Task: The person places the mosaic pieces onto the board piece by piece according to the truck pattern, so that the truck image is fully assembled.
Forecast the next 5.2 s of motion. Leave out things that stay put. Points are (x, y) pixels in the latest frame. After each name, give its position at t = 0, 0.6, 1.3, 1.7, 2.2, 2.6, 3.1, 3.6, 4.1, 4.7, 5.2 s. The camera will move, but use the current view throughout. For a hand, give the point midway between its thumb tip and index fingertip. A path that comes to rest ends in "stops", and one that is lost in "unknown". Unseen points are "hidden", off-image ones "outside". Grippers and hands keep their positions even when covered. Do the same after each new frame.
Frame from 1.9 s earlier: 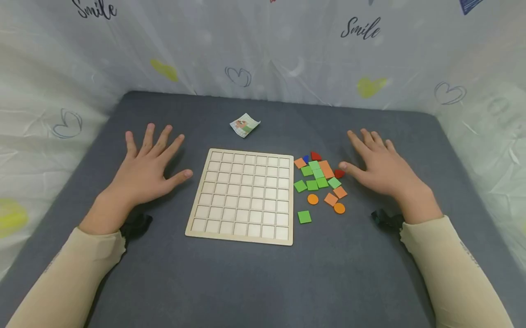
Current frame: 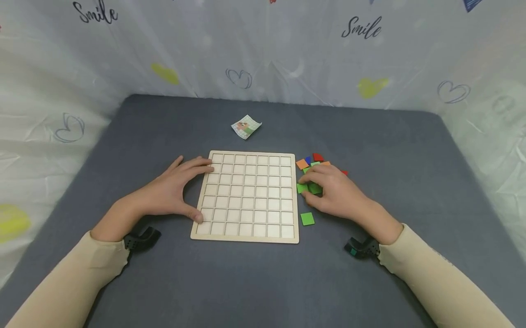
green square tile: (302, 189) (299, 187) (287, 192) stops
green square tile: (315, 189) (315, 189) (315, 189) (315, 189) (315, 189) (315, 189) (315, 189) (309, 188) (295, 197) (288, 202) (287, 204)
right hand: (299, 190) (296, 189) (284, 194) (285, 194) (285, 193) (298, 187) (315, 188) (308, 189) (294, 198) (288, 203) (287, 205)

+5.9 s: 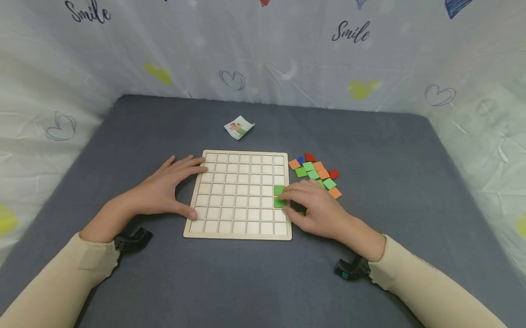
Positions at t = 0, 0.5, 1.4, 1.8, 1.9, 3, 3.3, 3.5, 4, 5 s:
green square tile: hidden hidden (298, 223) (300, 226) (300, 227) (283, 210) (272, 201) (269, 202) stops
right hand: (280, 204) (284, 207) (295, 223) (299, 227) (299, 228) (282, 212) (272, 203) (268, 202) stops

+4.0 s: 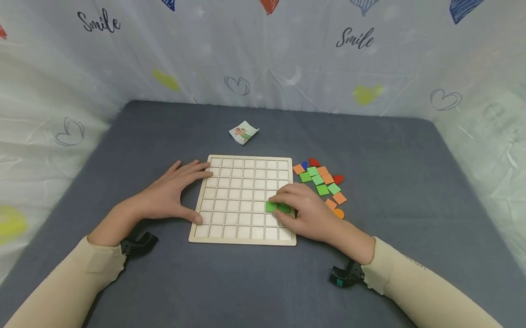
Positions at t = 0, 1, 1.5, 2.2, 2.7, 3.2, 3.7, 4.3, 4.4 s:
right hand: (270, 208) (271, 208) (280, 199) (302, 180) stops

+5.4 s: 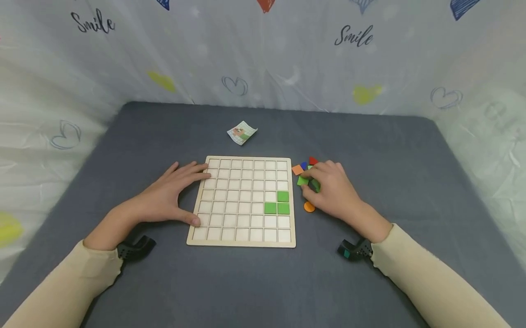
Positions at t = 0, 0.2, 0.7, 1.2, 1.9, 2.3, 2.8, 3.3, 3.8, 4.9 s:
green square tile: (303, 181) (302, 180) (287, 188) (274, 194) (270, 196) stops
right hand: (301, 183) (300, 182) (285, 190) (271, 196) (267, 198) (267, 198) (271, 197) (289, 192) (313, 192) (319, 197)

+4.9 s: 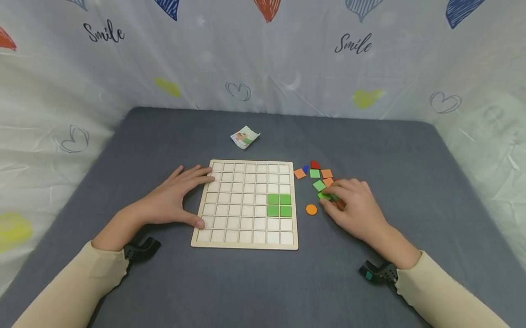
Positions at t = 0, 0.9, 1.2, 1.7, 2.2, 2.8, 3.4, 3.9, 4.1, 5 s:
green square tile: (324, 196) (322, 197) (322, 197) (311, 198) (288, 203) (268, 207) (261, 209) stops
right hand: (320, 199) (320, 201) (321, 199) (308, 200) (286, 205) (265, 207) (258, 209) (259, 210) (260, 210) (279, 201)

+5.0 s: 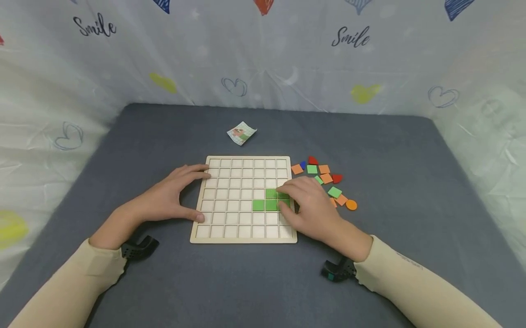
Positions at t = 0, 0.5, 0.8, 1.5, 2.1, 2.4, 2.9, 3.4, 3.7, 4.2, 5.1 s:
light green square tile: (334, 192) (334, 192) (334, 192) (334, 192) (334, 190) (329, 190) (316, 192) (297, 194) (284, 195) (268, 195) (258, 193)
right hand: (276, 198) (305, 192) (324, 191) (333, 193) (333, 192) (328, 193) (315, 194) (296, 195) (283, 197) (265, 195) (256, 195)

